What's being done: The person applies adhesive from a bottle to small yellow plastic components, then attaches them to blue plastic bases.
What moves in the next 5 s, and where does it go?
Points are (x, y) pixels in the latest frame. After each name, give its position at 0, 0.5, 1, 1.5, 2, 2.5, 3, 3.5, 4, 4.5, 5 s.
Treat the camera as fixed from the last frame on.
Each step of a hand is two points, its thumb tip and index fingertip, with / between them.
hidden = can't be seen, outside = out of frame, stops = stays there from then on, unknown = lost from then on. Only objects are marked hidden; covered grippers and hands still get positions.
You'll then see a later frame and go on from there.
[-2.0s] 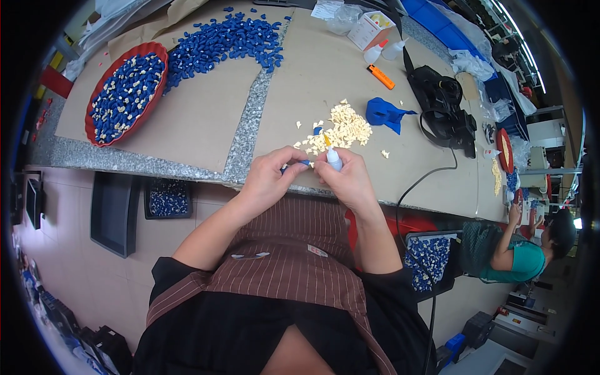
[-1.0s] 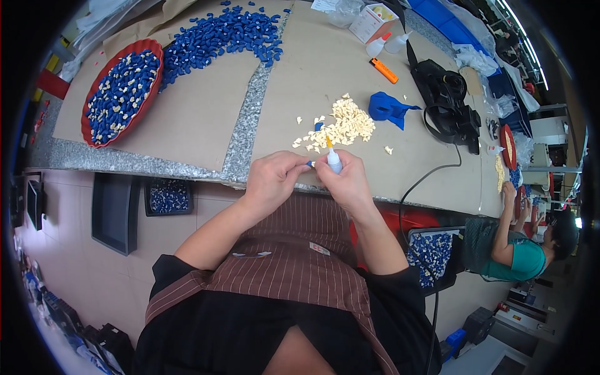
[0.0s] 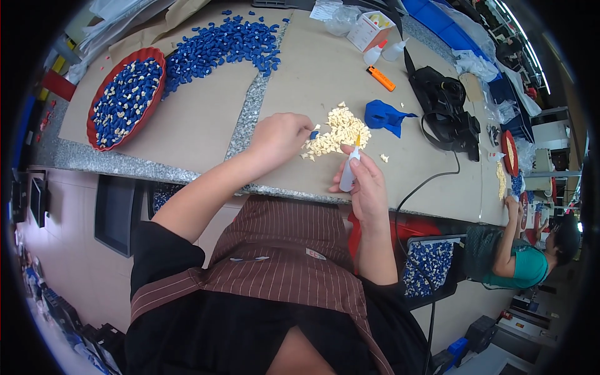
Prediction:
white glue bottle with yellow nozzle: (350, 170) (355, 162) (353, 155) (342, 164) (340, 168) (340, 167) (341, 167) (344, 154) (326, 153) (335, 171) (327, 176)
small blue plastic base: (290, 155) (285, 150) (279, 146) (270, 161) (271, 163) (271, 163) (271, 163) (262, 176) (259, 165) (275, 175) (275, 179)
small blue plastic base: (313, 135) (305, 140) (297, 146) (289, 156) (291, 157) (290, 158) (291, 158) (282, 155) (282, 161) (295, 168) (296, 171)
small pale yellow plastic component: hidden hidden hidden (265, 160) (267, 163) (267, 163) (266, 163) (259, 182) (255, 169) (271, 179) (272, 182)
small pale yellow plastic component: hidden hidden hidden hidden hidden hidden hidden hidden (307, 154) (308, 166) (302, 170)
left hand: (310, 131)/(305, 135) (318, 136)/(316, 137) (299, 151)/(299, 146) (292, 163)/(293, 152) (291, 164)/(293, 150) (291, 165)/(293, 150) (291, 165)/(293, 149) (279, 157)/(284, 149) (281, 164)/(284, 156) (294, 173)/(299, 164) (293, 176)/(297, 168)
right hand: (357, 161)/(343, 151) (361, 157)/(360, 148) (360, 157)/(360, 147) (347, 164)/(347, 155) (343, 168)/(344, 159) (342, 166)/(343, 159) (343, 166)/(344, 158) (344, 160)/(350, 148) (313, 158)/(328, 158) (315, 166)/(312, 166) (309, 170)/(308, 172)

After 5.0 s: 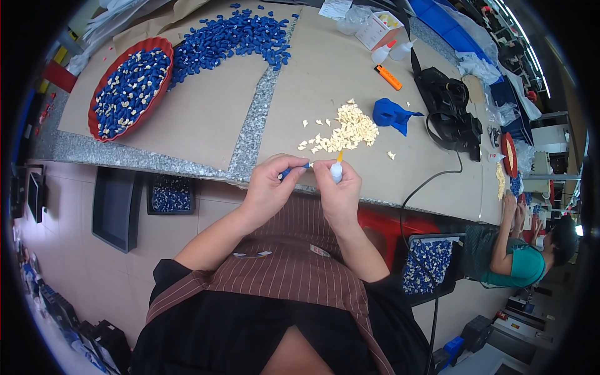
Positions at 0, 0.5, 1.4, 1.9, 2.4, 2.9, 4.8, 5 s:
white glue bottle with yellow nozzle: (337, 172) (339, 165) (337, 176) (337, 171) (337, 168) (370, 167) (419, 179) (419, 182)
left hand: (302, 171)/(306, 163) (302, 170)/(304, 161) (303, 177)/(308, 170) (304, 175)/(309, 169) (304, 175)/(308, 168) (117, 79)/(116, 76) (356, 169)/(358, 166) (380, 166)/(381, 164)
right hand: (319, 165)/(317, 168) (320, 163)/(318, 165) (317, 174)/(318, 176) (316, 172)/(317, 173) (317, 169)/(317, 170) (358, 161)/(356, 160) (412, 165)/(409, 164) (410, 170)/(407, 168)

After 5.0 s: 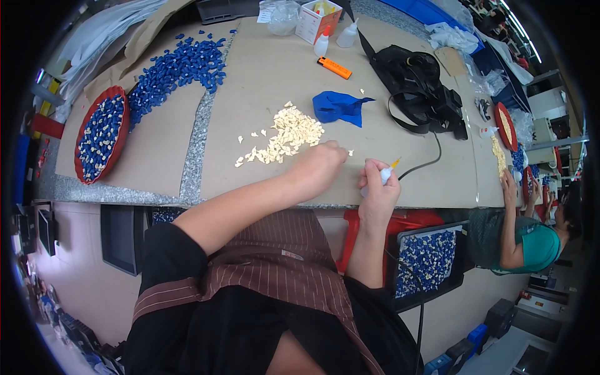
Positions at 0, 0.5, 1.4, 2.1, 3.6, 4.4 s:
white glue bottle with yellow nozzle: (384, 175) (378, 176) (374, 178) (327, 148) (364, 145) (320, 145)
left hand: (337, 165)/(339, 162) (276, 128)/(273, 127) (309, 150)/(306, 147) (294, 154)/(305, 138) (283, 112)/(287, 106) (249, 144)/(252, 128)
right hand: (371, 164)/(369, 163) (365, 166)/(363, 164) (360, 167)/(359, 167) (320, 148)/(325, 146) (348, 141)/(348, 137) (319, 148)/(322, 140)

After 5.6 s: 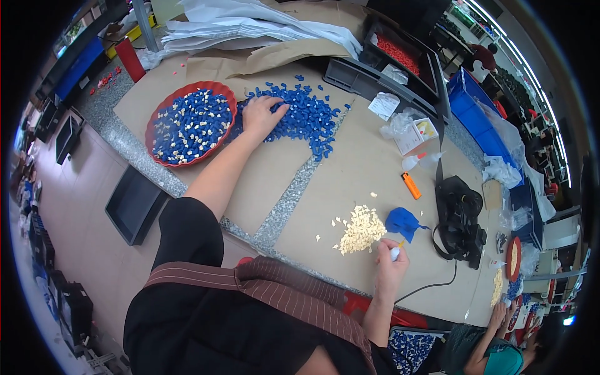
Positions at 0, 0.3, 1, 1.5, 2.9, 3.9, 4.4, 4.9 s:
white glue bottle with yellow nozzle: (395, 252) (396, 250) (384, 262) (372, 262) (392, 260) (401, 260) stops
handful of blue plastic bases: (265, 120) (293, 158) (338, 209) (331, 206) stops
left hand: (287, 109)/(280, 103) (310, 148)/(305, 138) (345, 199)/(344, 182) (292, 166)/(295, 154) (320, 227)/(327, 223) (328, 232)/(334, 225) stops
right hand: (383, 246)/(384, 242) (385, 244)/(385, 241) (374, 256)/(374, 252) (378, 261)/(375, 252) (398, 264)/(401, 256) (412, 267)/(410, 260) (422, 266)/(415, 259) (417, 267)/(411, 257)

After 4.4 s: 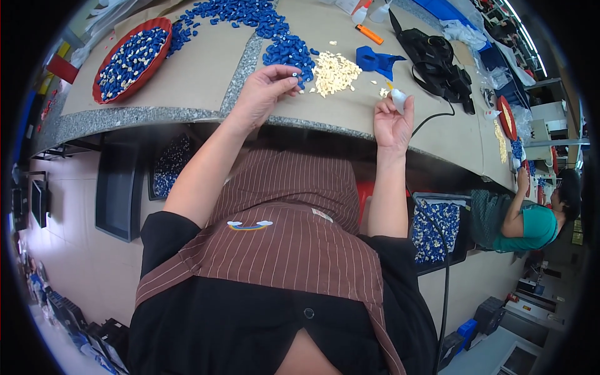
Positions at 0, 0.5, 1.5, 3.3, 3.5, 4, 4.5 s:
white glue bottle with yellow nozzle: (398, 99) (394, 99) (370, 100) (355, 101) (355, 102) (371, 98) (360, 100)
small blue plastic base: (295, 75) (298, 77) (308, 97) hidden hidden (312, 104) (314, 103)
left hand: (296, 81)/(300, 73) (297, 83)/(301, 75) (310, 101)/(311, 92) unknown
right hand: (414, 100)/(403, 95) (410, 99)/(399, 94) (385, 98)/(376, 93) (355, 98)/(356, 95) (355, 99)/(356, 96) (369, 99)/(376, 93) (353, 101)/(358, 100)

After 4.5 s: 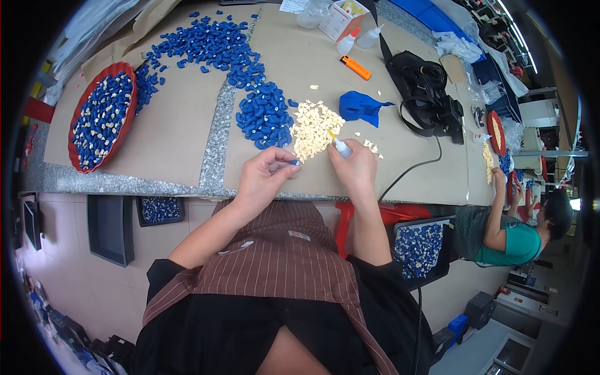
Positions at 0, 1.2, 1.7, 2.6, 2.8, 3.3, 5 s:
white glue bottle with yellow nozzle: (342, 148) (345, 163) (330, 166) (330, 167) (328, 170) (323, 171) (334, 163)
small blue plastic base: (293, 162) (289, 158) (296, 165) (300, 166) (301, 169) (300, 173) (264, 167)
small pale yellow plastic component: hidden (324, 163) (305, 166) (305, 167) (305, 170) (303, 173) hidden
left hand: (296, 169)/(294, 162) (291, 165)/(290, 158) (295, 170)/(296, 163) (295, 172)/(298, 165) (295, 174)/(299, 168) (290, 176)/(297, 171) (283, 165)/(287, 155)
right hand: (335, 150)/(341, 145) (334, 165)/(337, 162) (312, 167)/(310, 166) (311, 170)/(310, 172) (310, 171)/(309, 172) (306, 173)/(308, 176) (339, 162)/(337, 154)

